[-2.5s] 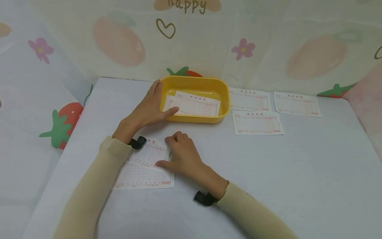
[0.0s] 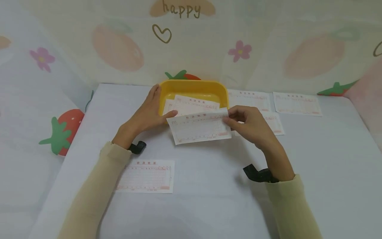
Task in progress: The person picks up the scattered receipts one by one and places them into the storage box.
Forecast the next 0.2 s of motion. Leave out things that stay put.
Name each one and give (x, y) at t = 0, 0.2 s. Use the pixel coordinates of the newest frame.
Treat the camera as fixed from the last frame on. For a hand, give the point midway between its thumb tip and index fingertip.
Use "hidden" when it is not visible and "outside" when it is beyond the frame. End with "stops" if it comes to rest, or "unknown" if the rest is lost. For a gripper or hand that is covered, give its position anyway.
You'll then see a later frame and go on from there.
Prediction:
white receipt with red print: (200, 127) (206, 119)

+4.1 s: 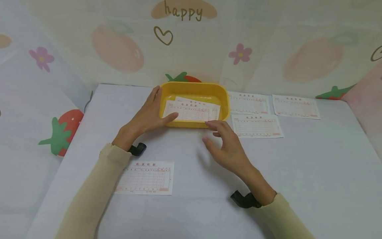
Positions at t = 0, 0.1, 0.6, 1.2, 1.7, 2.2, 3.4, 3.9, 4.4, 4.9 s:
white receipt with red print: (144, 178) (144, 178) (144, 178) (144, 178) (144, 178) (144, 178) (150, 177) (159, 175) (182, 169) (203, 153)
right hand: (201, 131) (199, 133) (189, 144) (173, 161) (166, 167) (165, 170) (170, 168) (181, 166) (202, 161) (223, 149)

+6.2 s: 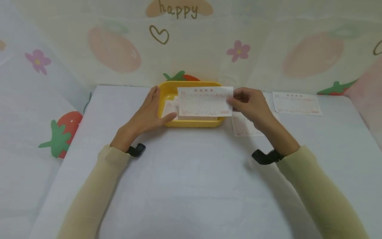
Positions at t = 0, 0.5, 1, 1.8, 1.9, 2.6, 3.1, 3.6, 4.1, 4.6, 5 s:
white receipt with red print: (205, 102) (203, 105) (194, 111) stops
white receipt with red print: (246, 126) (246, 126) (246, 126) (246, 126) (246, 126) (246, 126) (246, 126) (246, 126) (246, 126) (246, 126) (261, 124)
right hand: (223, 101) (218, 99) (238, 98) (258, 111) (259, 111) (262, 118) stops

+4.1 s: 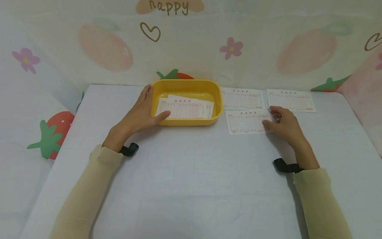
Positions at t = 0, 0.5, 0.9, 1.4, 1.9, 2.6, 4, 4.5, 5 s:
white receipt with red print: (251, 122) (251, 122) (250, 122) (252, 121) (255, 119) (257, 108) (201, 103) (183, 110) (183, 110)
right hand: (259, 115) (258, 116) (258, 117) (262, 114) (267, 114) (272, 108) (215, 97) (226, 95) (243, 94)

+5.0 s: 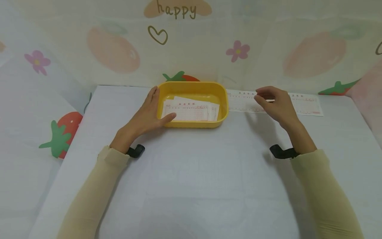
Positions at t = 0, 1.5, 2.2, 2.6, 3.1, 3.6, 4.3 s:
white receipt with red print: (246, 102) (246, 102) (247, 101) (248, 101) (250, 100) (253, 98) (257, 82)
right hand: (248, 96) (253, 101) (254, 101) (256, 100) (259, 99) (265, 96) (272, 83)

